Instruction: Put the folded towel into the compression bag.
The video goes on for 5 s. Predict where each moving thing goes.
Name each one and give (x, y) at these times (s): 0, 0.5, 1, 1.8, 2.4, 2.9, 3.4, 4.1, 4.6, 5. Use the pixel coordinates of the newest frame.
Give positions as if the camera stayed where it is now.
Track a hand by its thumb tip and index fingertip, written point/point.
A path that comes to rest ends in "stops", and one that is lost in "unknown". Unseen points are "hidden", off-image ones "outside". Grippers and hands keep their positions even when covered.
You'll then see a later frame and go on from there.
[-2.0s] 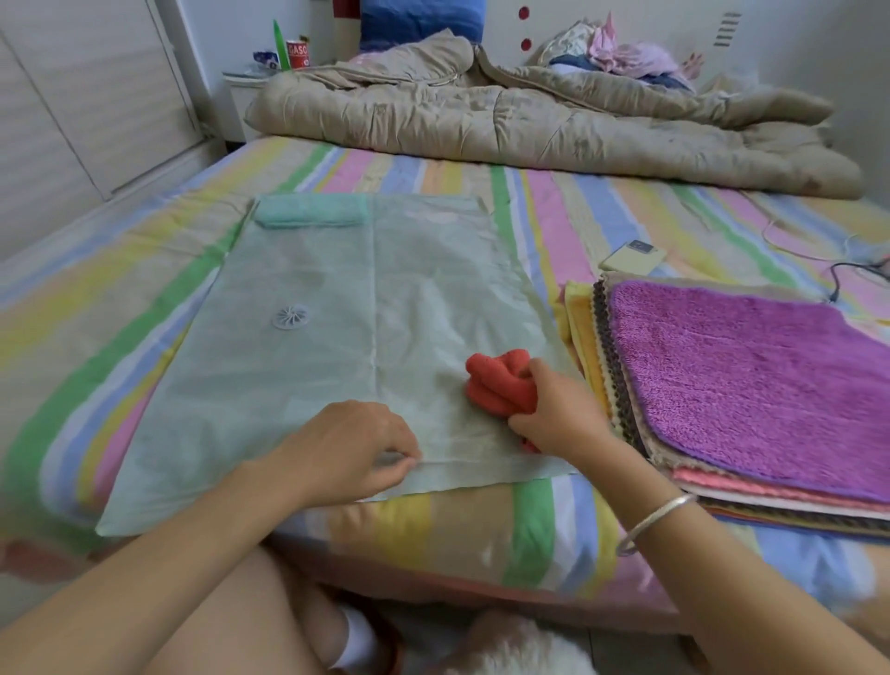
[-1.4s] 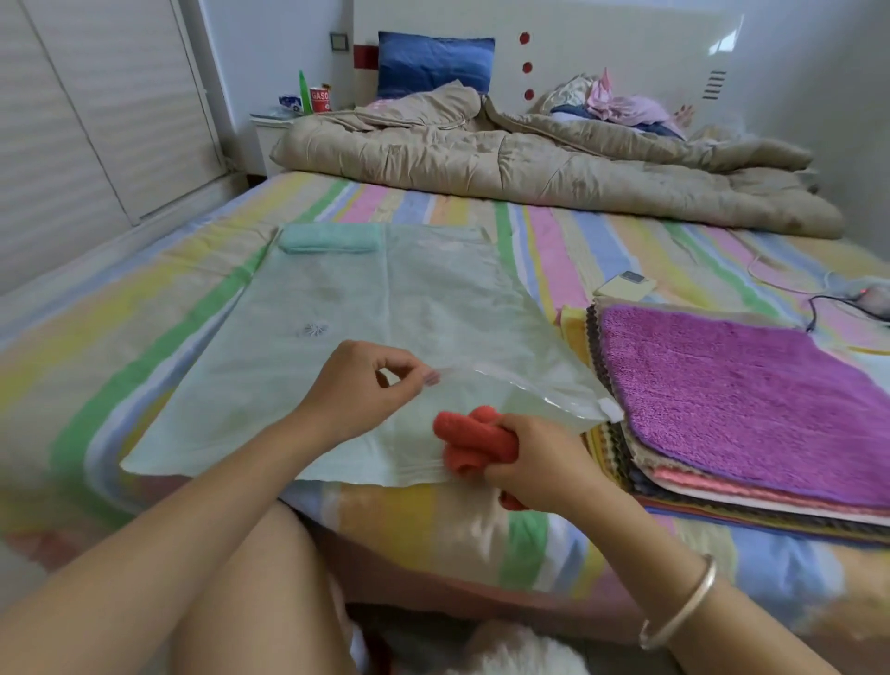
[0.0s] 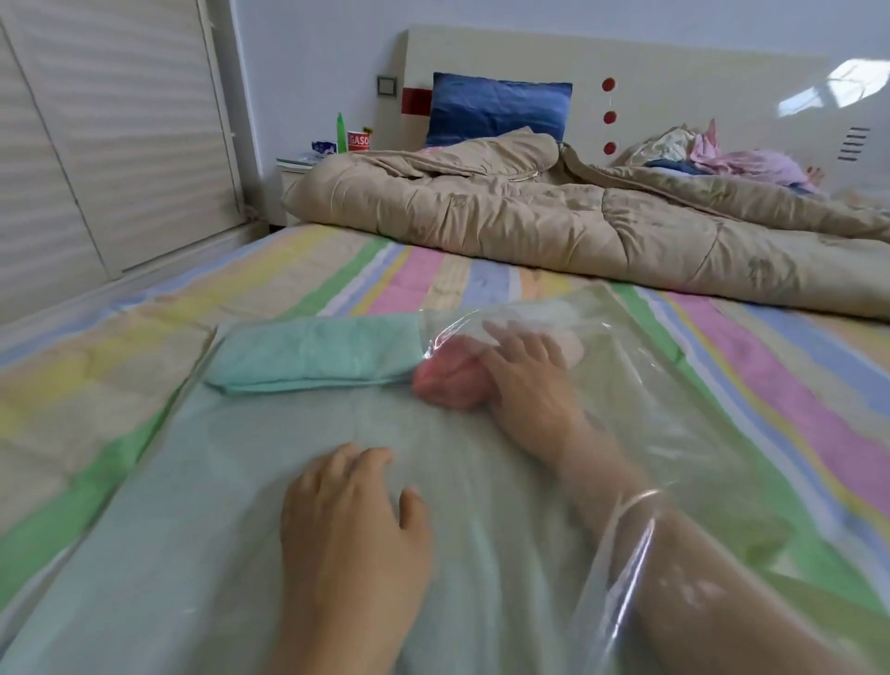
red towel: (459, 373) (483, 368) (471, 345) (473, 341) (472, 356) stops
clear plastic compression bag: (417, 466) (411, 458) (401, 470) (394, 469) outside stops
left hand: (403, 497)/(386, 483) (414, 507)/(395, 476) (423, 489)/(406, 433) (421, 500)/(405, 449) (536, 625)/(523, 551) unknown
right hand: (495, 394)/(471, 343) (483, 395)/(470, 371) (477, 363)/(471, 348) (438, 390)/(433, 380) outside unknown

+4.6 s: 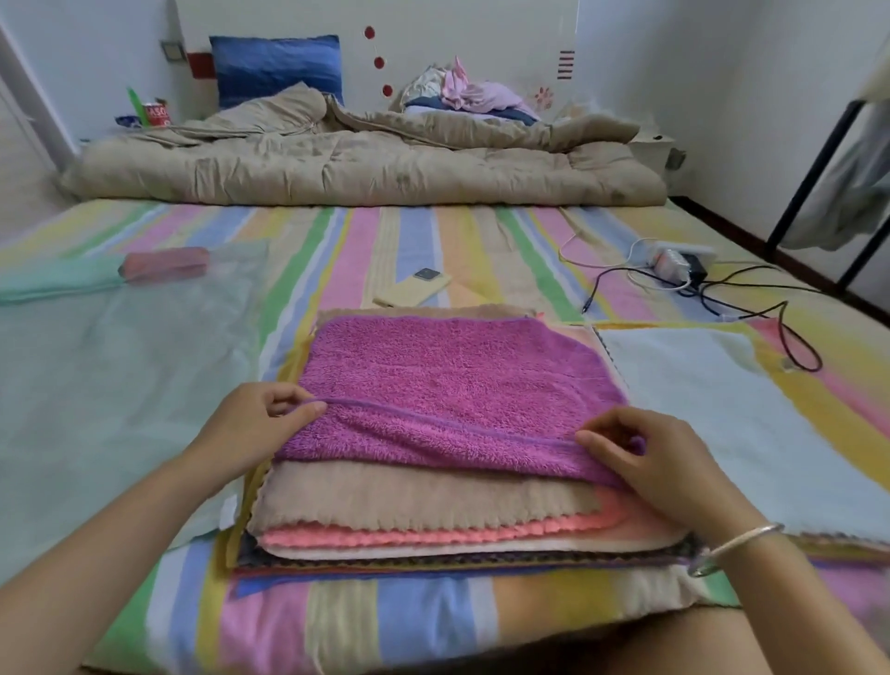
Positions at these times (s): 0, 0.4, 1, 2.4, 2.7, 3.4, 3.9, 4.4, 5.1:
purple towel: (459, 392) (453, 378) (451, 380) (463, 394) (460, 399) (456, 400) (391, 386) (363, 384) (383, 371)
left hand: (326, 402)/(322, 416) (327, 370)/(321, 384) (339, 382)/(325, 379) (324, 399)/(331, 394) (330, 423)/(329, 420) (511, 399)/(511, 357) (335, 327)/(364, 359) (335, 360)/(337, 345) (391, 302)/(396, 294)
right hand: (576, 441)/(582, 443) (570, 366)/(581, 368) (546, 384)/(562, 382) (611, 426)/(590, 404) (624, 434)/(601, 419) (577, 419)/(586, 387) (357, 440)/(342, 399) (383, 416)/(401, 353) (448, 400)/(450, 337)

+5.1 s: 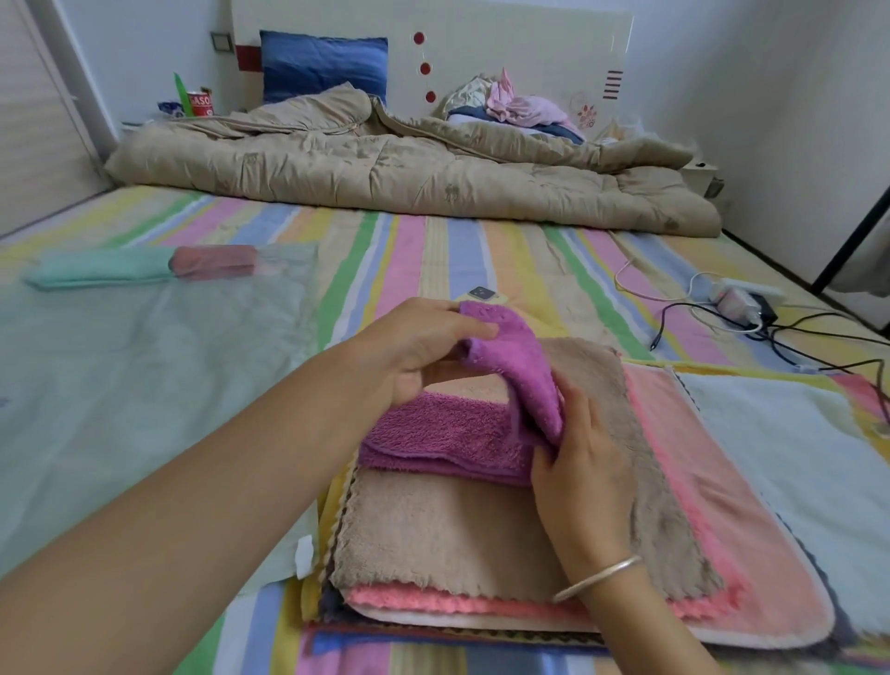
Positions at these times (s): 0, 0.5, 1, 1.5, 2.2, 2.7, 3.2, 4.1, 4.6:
purple towel: (473, 411) (452, 425) (471, 430) (494, 430) (421, 424) (431, 430) (358, 436) (7, 642) (141, 480)
clear plastic compression bag: (139, 397) (139, 397) (139, 397) (139, 397) (139, 397) (139, 397) (139, 397) (49, 420) (7, 411)
left hand: (494, 339)/(496, 328) (414, 393)/(404, 378) (479, 390)/(480, 342) (485, 415)/(482, 370) (374, 386)/(383, 376) (424, 406)/(400, 414) (315, 387)/(316, 390) (57, 524)/(86, 518) (1, 478)/(18, 488)
right hand: (538, 447)/(547, 379) (539, 484)/(522, 405) (536, 467)/(514, 412) (565, 438)/(549, 448) (433, 454)/(437, 402) (458, 402)/(452, 382) (352, 433)/(362, 413) outside/(31, 582) (104, 482)/(117, 471)

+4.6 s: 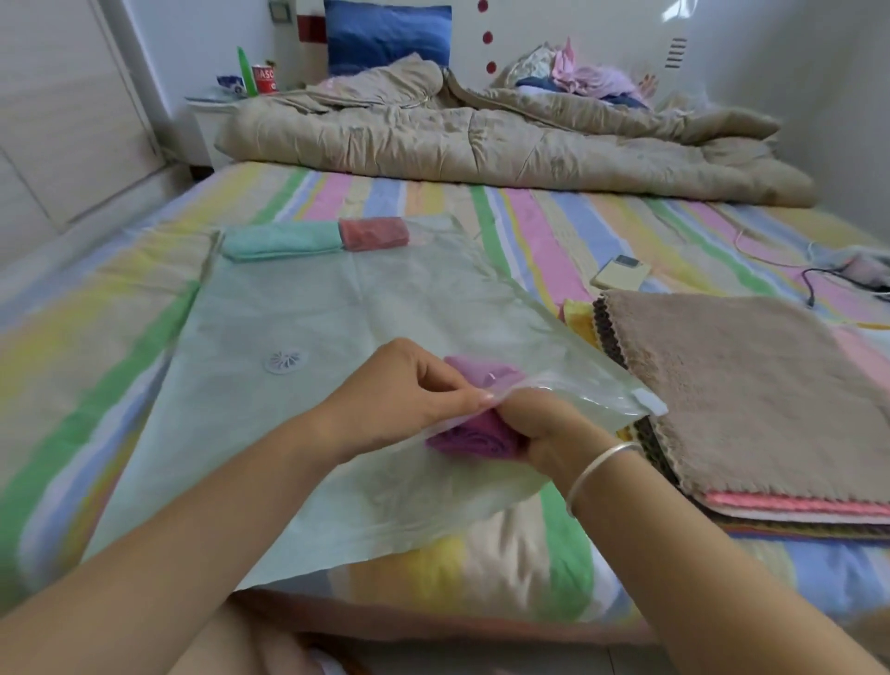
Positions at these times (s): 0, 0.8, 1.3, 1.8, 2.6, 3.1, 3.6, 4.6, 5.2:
purple towel: (480, 411) (453, 357) (448, 340) (417, 260) (420, 231) (424, 228) (418, 220) (418, 220) (418, 227)
clear plastic compression bag: (355, 355) (372, 377) (380, 379) (367, 346) (367, 338) (369, 338) (361, 334) (360, 335) (362, 352)
left hand: (495, 392)/(491, 402) (376, 263)/(387, 264) (403, 264)/(390, 247) (393, 275)/(381, 259) (401, 281)/(386, 264) (400, 282)/(388, 265) (399, 282)/(387, 263) (396, 283)/(388, 271) (400, 292)/(385, 275)
right hand: (458, 411)/(447, 405) (455, 350)/(484, 315) (463, 363)/(439, 342) (434, 267)/(420, 245) (406, 260)/(407, 240) (418, 262)/(419, 252) (408, 246)/(413, 235) (397, 252)/(401, 239) (413, 251)/(418, 251)

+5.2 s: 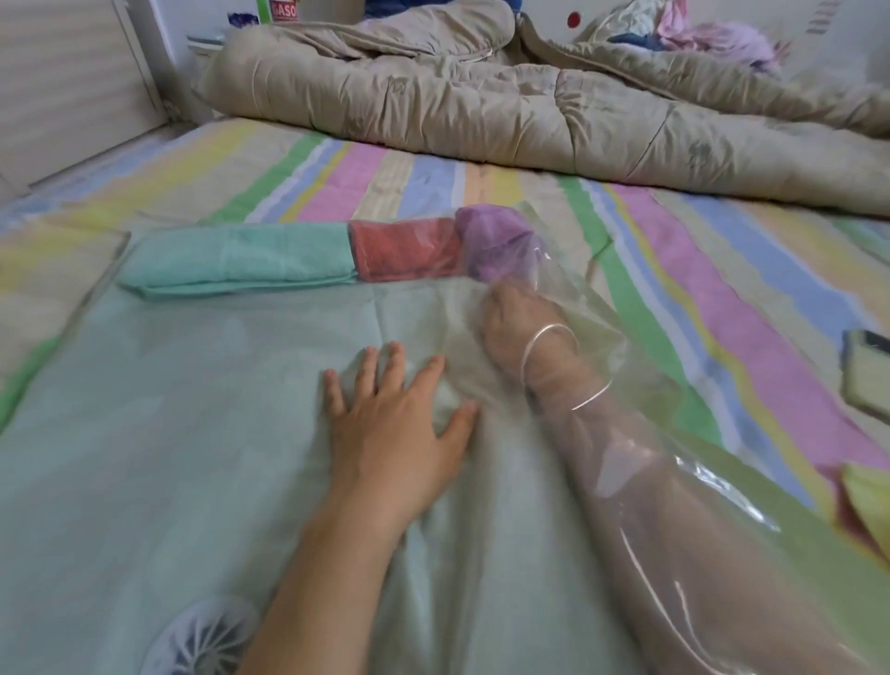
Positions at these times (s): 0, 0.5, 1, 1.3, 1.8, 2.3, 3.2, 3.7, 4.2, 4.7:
tan towel with scalloped edge: outside outside outside outside outside outside (847, 547) (880, 524) outside (831, 494)
clear plastic compression bag: (382, 445) (367, 507) (353, 472) stops
left hand: (472, 397)/(440, 346) (651, 560)/(616, 467) outside unknown
right hand: (492, 296)/(496, 289) outside unknown

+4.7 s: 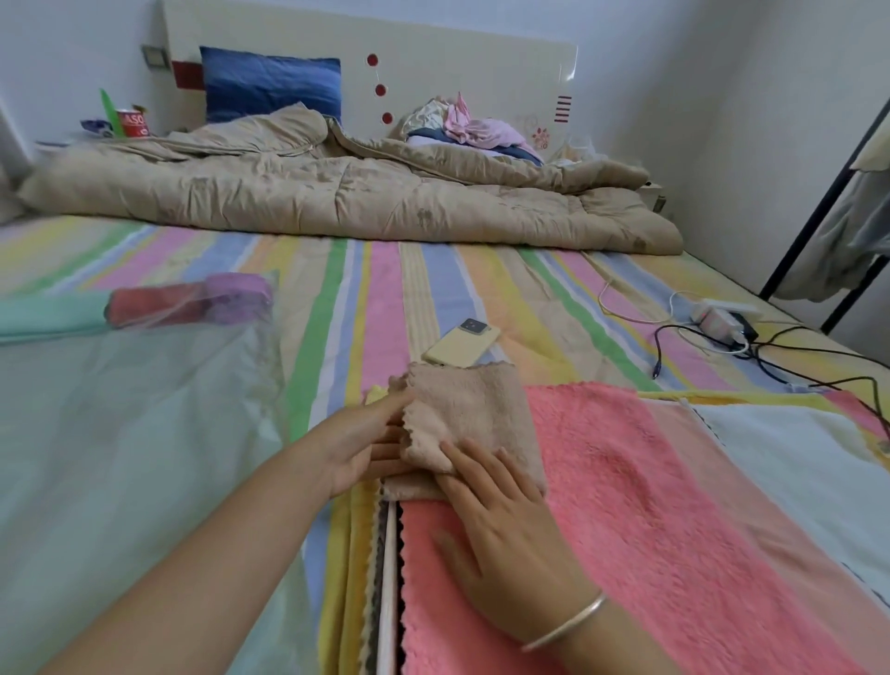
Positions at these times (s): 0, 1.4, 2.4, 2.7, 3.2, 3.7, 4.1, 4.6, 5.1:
tan towel with scalloped edge: (466, 425) (106, 470) outside outside outside outside outside outside outside
clear plastic compression bag: (132, 459) (132, 459) (132, 459) (141, 489) (143, 477) (159, 462) (133, 478) (243, 448) (255, 429)
left hand: (422, 392)/(415, 413) (40, 465)/(150, 489) outside outside outside outside outside outside outside
right hand: (440, 534)/(438, 482) (159, 455)/(177, 448) outside (46, 660)/(63, 641) outside outside outside outside outside

